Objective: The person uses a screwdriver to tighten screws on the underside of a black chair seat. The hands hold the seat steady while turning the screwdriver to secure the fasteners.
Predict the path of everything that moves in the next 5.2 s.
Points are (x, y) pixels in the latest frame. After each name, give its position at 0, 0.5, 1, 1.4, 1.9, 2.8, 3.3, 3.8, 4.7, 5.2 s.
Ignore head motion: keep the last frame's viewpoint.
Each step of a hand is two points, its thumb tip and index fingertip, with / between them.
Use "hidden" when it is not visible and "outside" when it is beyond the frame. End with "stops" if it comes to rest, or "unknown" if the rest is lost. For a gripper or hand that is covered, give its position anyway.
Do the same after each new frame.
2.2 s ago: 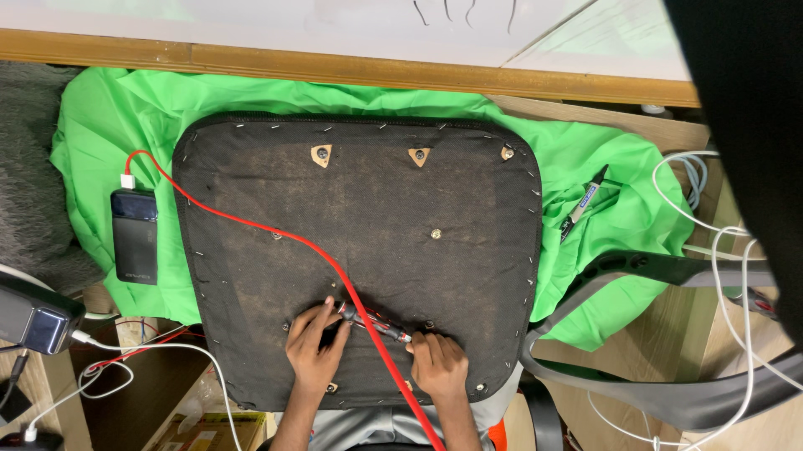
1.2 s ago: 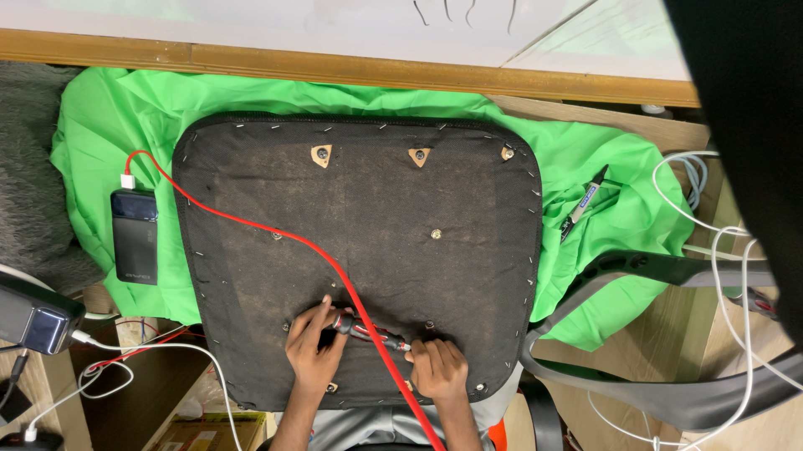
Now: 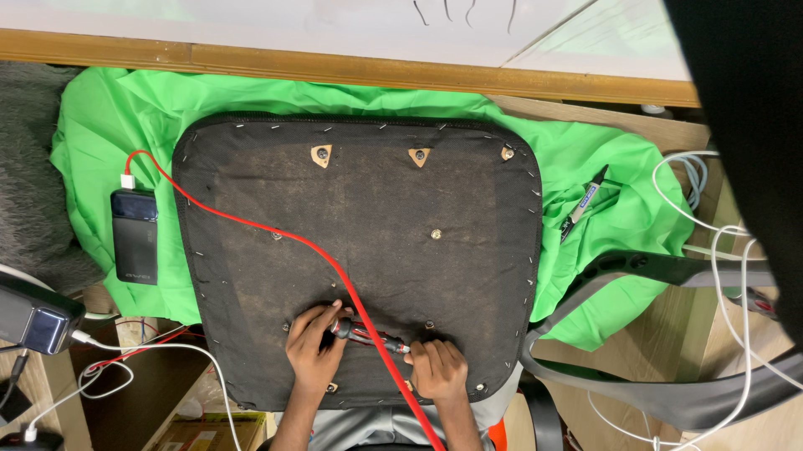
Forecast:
left hand: (345, 320)/(335, 302) (345, 320)/(332, 301) (346, 319)/(331, 301) (342, 322)/(330, 300) (342, 326)/(332, 304) (344, 323)/(315, 304) (344, 319)/(317, 298) (345, 319)/(333, 304) stops

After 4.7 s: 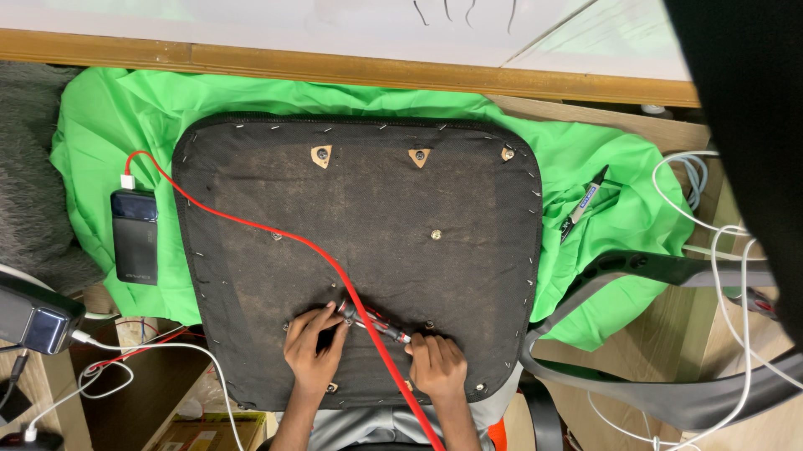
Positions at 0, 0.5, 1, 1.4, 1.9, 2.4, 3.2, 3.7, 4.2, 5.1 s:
red and black screwdriver: (385, 327) (385, 331) (387, 333) (385, 323) (444, 348) (489, 383) (447, 387) (445, 377) (458, 369) (440, 379)
left hand: (345, 320)/(331, 304) (343, 320)/(331, 304) (343, 321)/(331, 304) (345, 320)/(332, 305) (352, 334)/(347, 325) (388, 349)/(390, 338) stops
right hand: (410, 338)/(417, 337) (412, 342)/(417, 340) (413, 344)/(418, 341) (412, 338)/(419, 339) (461, 357)/(458, 348) (467, 350)/(471, 345) (433, 347)/(431, 342) (437, 337)/(428, 337) (441, 336)/(430, 333) (427, 344)/(428, 333)

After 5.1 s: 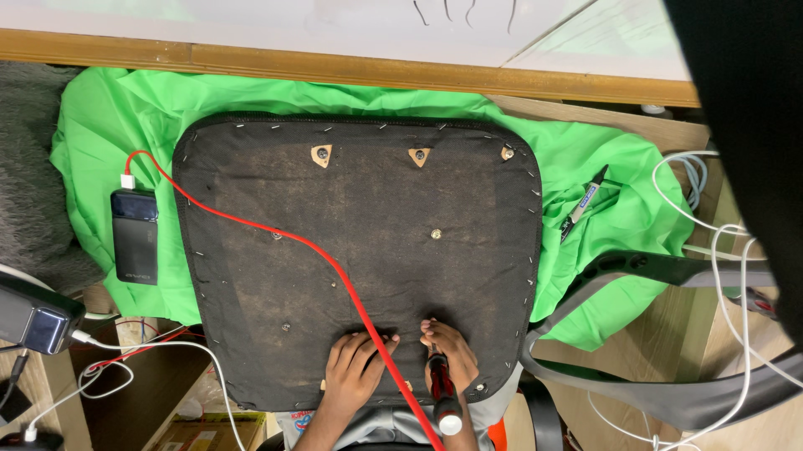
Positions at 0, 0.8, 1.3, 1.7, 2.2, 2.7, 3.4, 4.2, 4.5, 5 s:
red and black screwdriver: (440, 377) (439, 386) (459, 380) (463, 375) (477, 360) (497, 359) (495, 367) (496, 371) (490, 375) (505, 359)
right hand: (428, 342)/(429, 332) (421, 335)/(433, 336) (431, 334)/(431, 338) (441, 341)/(434, 342) (444, 378)/(459, 335) (477, 362)/(473, 339) (478, 369)/(474, 348) (477, 372)/(473, 348) (467, 374)/(467, 350) (464, 348)/(488, 332)

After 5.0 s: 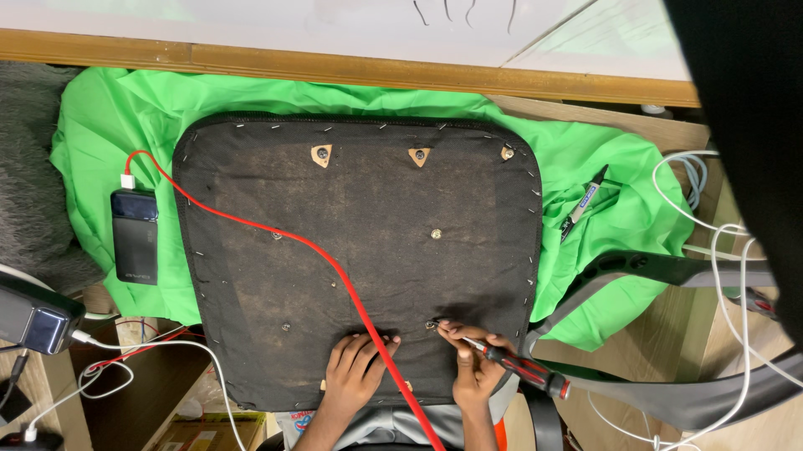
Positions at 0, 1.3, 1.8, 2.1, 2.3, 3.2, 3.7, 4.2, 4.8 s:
red and black screwdriver: (504, 358) (476, 361) (472, 368) (465, 367) (458, 370) (448, 382) (449, 387) (451, 384) (454, 371)
right hand: (463, 348)/(487, 332) (444, 338)/(445, 338) (439, 335)/(446, 333) (436, 334)/(441, 336) (437, 333)/(439, 337) (432, 335)/(429, 335) (430, 333)/(429, 335) (429, 334)/(429, 334) (436, 330)/(436, 334)

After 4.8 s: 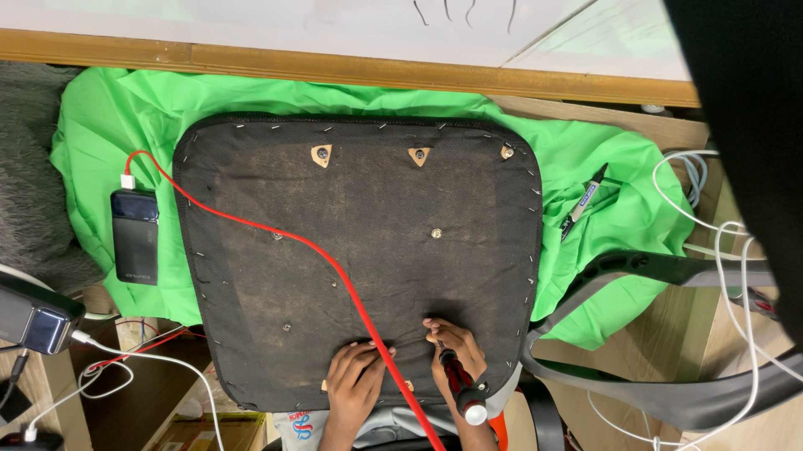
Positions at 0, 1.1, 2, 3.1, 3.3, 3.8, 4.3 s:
red and black screwdriver: (454, 371) (426, 375) (447, 368) (446, 370) (445, 372) (448, 365) (437, 373)
right hand: (437, 329)/(436, 333) (428, 330)/(427, 330) (419, 361)/(438, 335) (429, 349)/(441, 340) (427, 347)/(434, 345) (426, 350)/(431, 345) (418, 358)/(437, 344)

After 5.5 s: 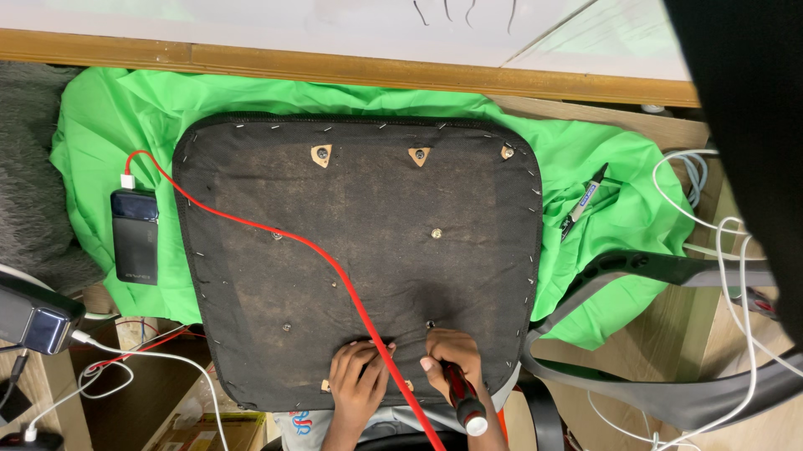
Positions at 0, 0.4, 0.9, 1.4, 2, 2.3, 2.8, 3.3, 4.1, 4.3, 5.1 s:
red and black screwdriver: (455, 380) (464, 369) (446, 380) (461, 368) (434, 386) (422, 379) (448, 366) (439, 369) (423, 377) (461, 368) (452, 373)
right hand: (420, 361)/(444, 368) (434, 363)/(448, 349) (420, 360)/(425, 354) (440, 375)/(452, 345) (412, 334)/(418, 328) (425, 332)/(432, 339) (434, 332)/(427, 328) (421, 343)/(428, 329) (424, 332)/(426, 332) (435, 331)/(432, 330) (433, 330)/(434, 332)

